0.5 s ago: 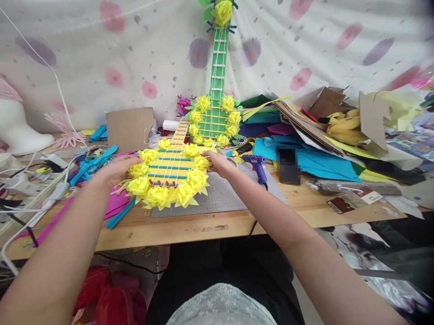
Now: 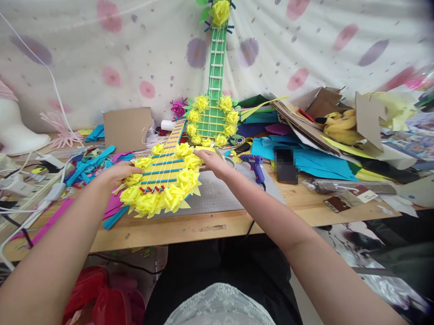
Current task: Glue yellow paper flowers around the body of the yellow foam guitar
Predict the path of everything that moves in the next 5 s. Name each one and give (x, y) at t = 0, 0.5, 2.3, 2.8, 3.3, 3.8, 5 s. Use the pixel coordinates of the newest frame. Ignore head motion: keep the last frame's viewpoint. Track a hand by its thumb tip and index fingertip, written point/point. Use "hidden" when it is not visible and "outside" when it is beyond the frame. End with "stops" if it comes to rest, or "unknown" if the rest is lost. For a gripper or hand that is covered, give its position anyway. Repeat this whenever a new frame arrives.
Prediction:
yellow foam guitar with paper flowers: (164, 167) (164, 134) (168, 144) (170, 122) (175, 124) stops
right hand: (194, 151)/(191, 157) (193, 122)/(190, 127) (205, 143)/(203, 147) (208, 129)/(207, 130) (206, 130)/(209, 130) (222, 157)/(219, 152) (228, 164)/(231, 163)

